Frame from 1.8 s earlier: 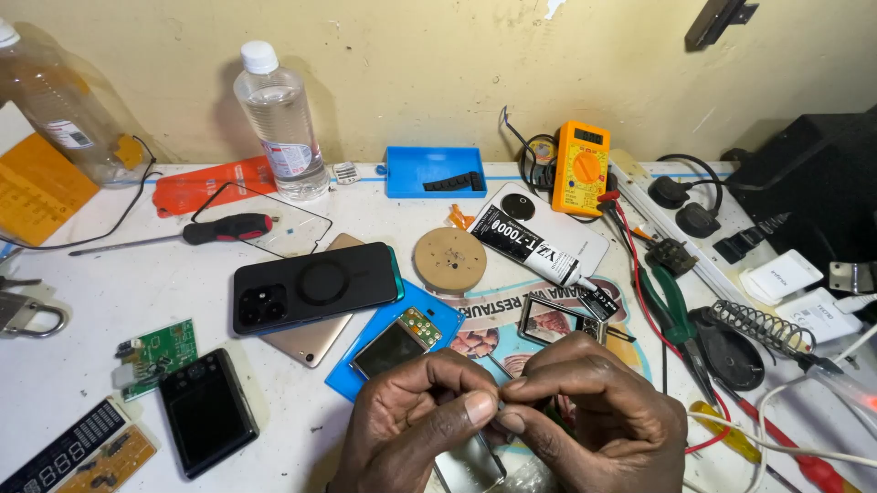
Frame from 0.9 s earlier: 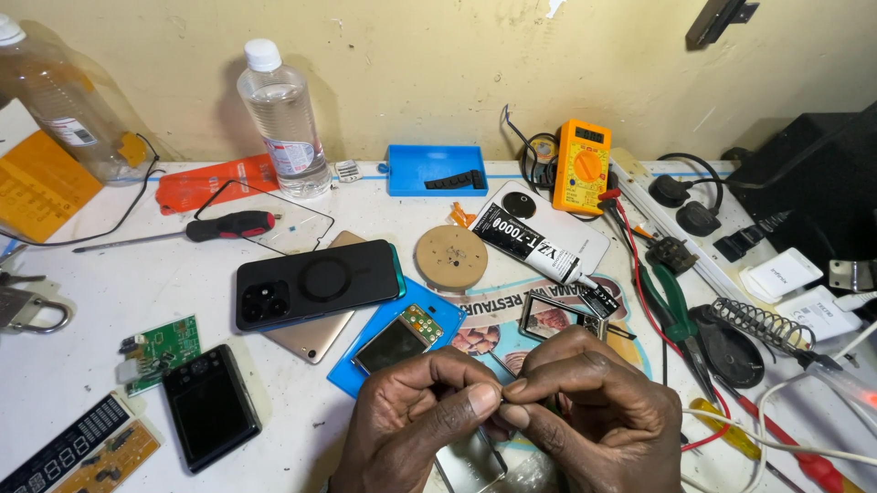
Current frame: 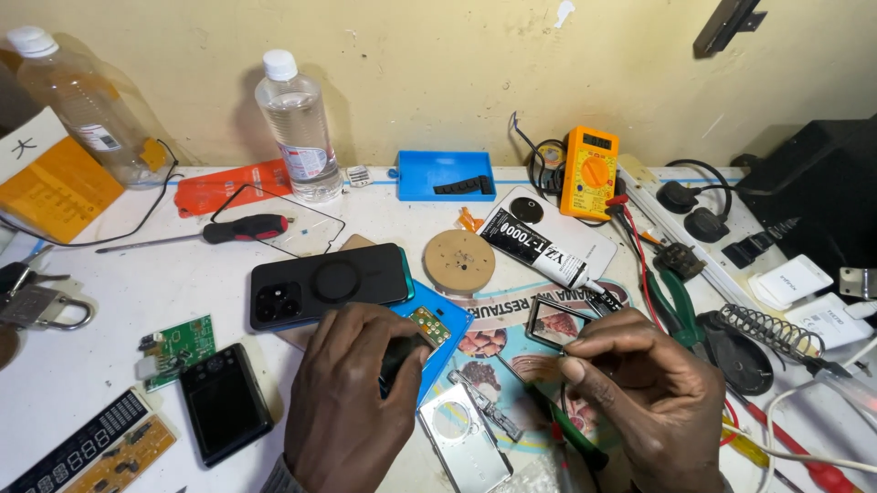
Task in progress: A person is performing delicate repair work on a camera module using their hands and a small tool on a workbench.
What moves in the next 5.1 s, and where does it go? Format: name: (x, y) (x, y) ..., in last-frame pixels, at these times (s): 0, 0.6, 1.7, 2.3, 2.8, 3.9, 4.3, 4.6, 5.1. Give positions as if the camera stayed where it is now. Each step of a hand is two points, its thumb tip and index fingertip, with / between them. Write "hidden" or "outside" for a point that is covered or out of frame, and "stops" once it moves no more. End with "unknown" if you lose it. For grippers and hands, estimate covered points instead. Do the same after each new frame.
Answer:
camera module with lens and green circuit board: (415, 342) (421, 341) (522, 369) (439, 369) (435, 371) (488, 382) (479, 376) (478, 378) (483, 360)
left hand: (417, 351)/(420, 338) (440, 352)/(412, 304) (519, 406)/(502, 343) (496, 381)/(491, 343) (494, 388)/(482, 336) (547, 417)/(492, 365) (522, 384)/(463, 361) (425, 343)/(442, 351) (468, 362)/(471, 327)
right hand: (568, 365)/(574, 353) (544, 366)/(555, 360) (552, 367)/(563, 359) (534, 380)/(539, 369) (527, 386)/(531, 375) (552, 390)/(553, 378) (552, 386)/(556, 375) (546, 389)/(551, 374) (526, 387)/(529, 375)

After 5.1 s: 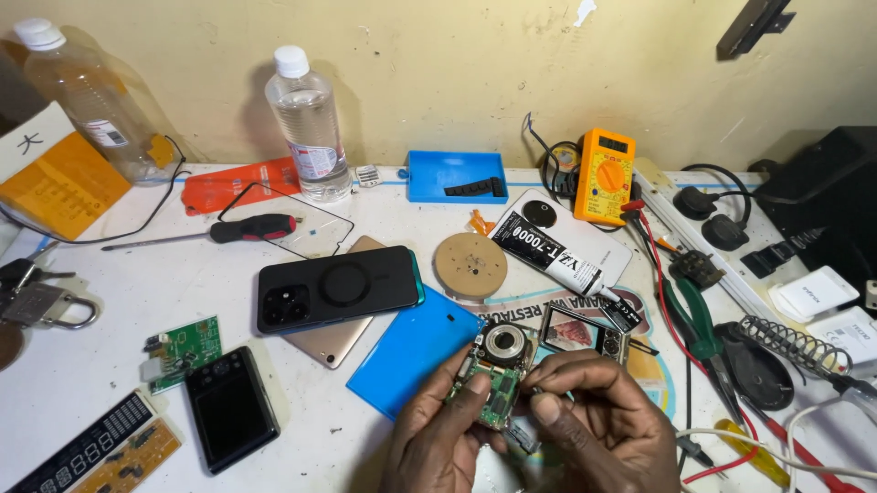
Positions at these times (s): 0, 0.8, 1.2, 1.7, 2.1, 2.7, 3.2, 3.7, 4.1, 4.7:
camera module with lens and green circuit board: (496, 373) (505, 371) (506, 371) (507, 374) (507, 376) (516, 378) (517, 375) stops
left hand: (481, 374)/(483, 336) (508, 395)/(486, 326) (508, 399)/(483, 323) (516, 405)/(463, 309) (522, 410)/(483, 323) (535, 433)/(540, 385) (531, 430)/(542, 379) (527, 430)/(536, 377) (525, 428)/(536, 375) (515, 417)/(529, 367)
right hand: (541, 403)/(545, 390) (542, 455)/(559, 439) (541, 460)/(555, 444) (544, 458)/(563, 443) (549, 460)/(563, 443) (553, 464)/(567, 444) (555, 459)/(569, 443) (555, 455)/(565, 435) (555, 458)/(565, 437) (572, 454)/(564, 429)

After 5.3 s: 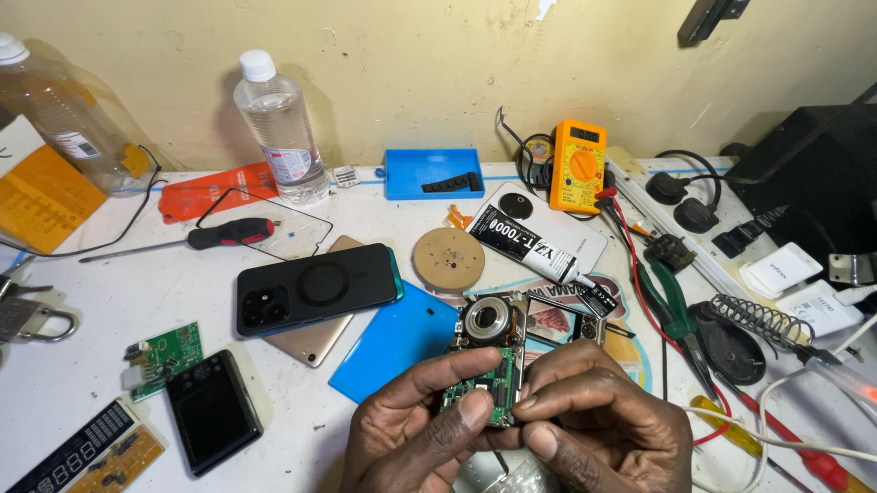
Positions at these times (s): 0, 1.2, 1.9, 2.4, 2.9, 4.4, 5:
camera module with lens and green circuit board: (485, 359) (459, 348) (420, 343) (422, 344) (430, 349) (448, 358) (465, 370)
grey plastic camera side strip: hidden hidden (488, 418) (504, 375) (545, 364) (557, 361) (547, 375)
left hand: (481, 401)/(499, 354) (461, 384)/(392, 295) (441, 366)/(410, 315) (430, 351)/(415, 310) (436, 355)/(434, 312) (438, 351)/(440, 321) (451, 364)/(460, 337)
right hand: (529, 431)/(525, 409) (516, 401)/(509, 391) (529, 383)/(512, 382) (508, 420)/(523, 421) (578, 348)/(582, 364) (566, 366)/(536, 314) (555, 362)/(560, 345)

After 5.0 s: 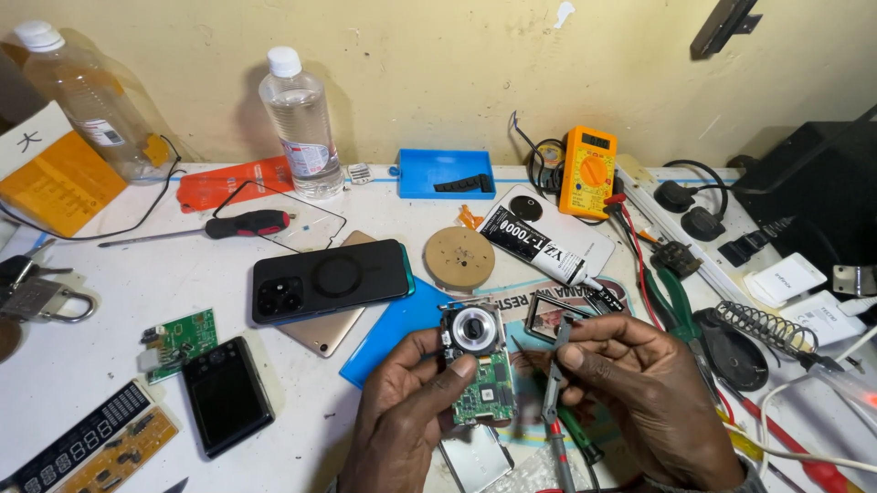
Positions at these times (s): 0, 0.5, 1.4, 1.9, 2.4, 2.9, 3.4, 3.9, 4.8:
camera module with lens and green circuit board: (478, 362) (493, 369) (482, 358) (476, 352) (473, 351) (484, 360) (489, 365) (501, 377) (505, 384)
grey plastic camera side strip: (556, 370) (545, 337) (527, 360) (536, 364) (549, 338) (565, 357) (570, 379) (557, 382) (548, 383)
left hand: (465, 353)/(473, 330) (476, 360)/(481, 339) (463, 358)/(469, 331) (455, 351)/(466, 327) (456, 350)/(467, 316) (473, 354)/(483, 330) (481, 357)/(483, 325) (493, 372)/(489, 327) (501, 371)/(517, 344)
right hand: (565, 358)/(570, 342) (548, 372)/(543, 325) (537, 362)/(534, 361) (546, 352)/(544, 342) (561, 345)/(548, 313) (572, 348)/(561, 291) (582, 355)/(558, 313) (569, 354)/(548, 319) (558, 355)/(544, 317)

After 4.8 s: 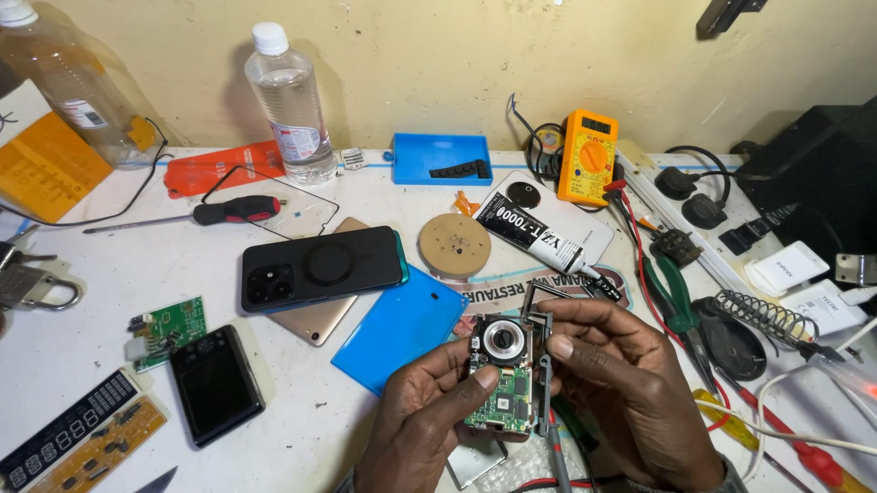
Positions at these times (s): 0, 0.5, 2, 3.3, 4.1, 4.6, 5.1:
camera module with lens and green circuit board: (502, 374) (501, 372) (503, 373) (480, 364) (475, 390) (483, 399) (482, 397)
grey plastic camera side strip: (545, 374) (545, 375) (558, 378) (573, 373) (539, 376) (533, 381) (534, 382)
left hand: (498, 361)/(515, 333) (496, 356)/(499, 325) (503, 367)/(511, 328) (502, 376)/(473, 329) (527, 397)/(508, 339) (525, 393)/(522, 347) (524, 389)/(521, 356)
right hand: (557, 345)/(542, 306) (554, 345)/(541, 310) (569, 344)/(541, 306) (596, 359)/(575, 314) (564, 353)/(553, 315) (548, 350)/(541, 312) (545, 349)/(542, 316)

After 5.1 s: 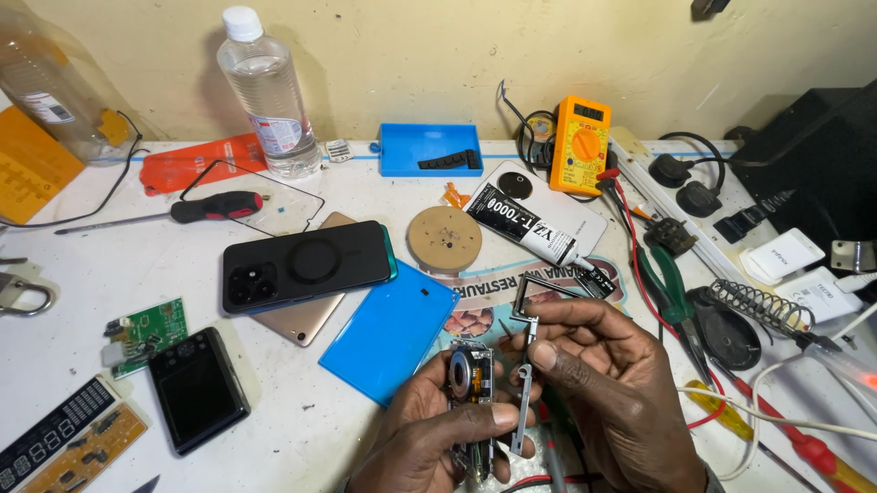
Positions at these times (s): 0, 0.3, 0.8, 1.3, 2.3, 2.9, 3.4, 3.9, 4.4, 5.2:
camera module with lens and green circuit board: (471, 401) (471, 400) (475, 405) (472, 404) (412, 368) (417, 373) (416, 375) (377, 336) (379, 336) (369, 345)
grey plastic camera side strip: (525, 385) (529, 380) (530, 386) (515, 380) (453, 342) (464, 350) (468, 351) (531, 321) (521, 323) (464, 342)
left hand: (515, 393)/(513, 356) (515, 396)/(514, 329) (518, 407)/(518, 334) (512, 398)/(500, 334) (466, 360)/(439, 299) (481, 378)/(441, 340) (486, 381)/(443, 350) (385, 357)/(387, 282) (395, 346)/(375, 284) (471, 365)/(495, 352)
right hand: (536, 351)/(533, 315) (541, 350)/(541, 313) (538, 349)/(540, 318) (536, 362)/(525, 310) (480, 394)/(481, 373) (482, 396)/(496, 381) (484, 399)/(495, 387) (543, 365)/(540, 327) (529, 364)/(534, 329) (485, 390)/(482, 357)

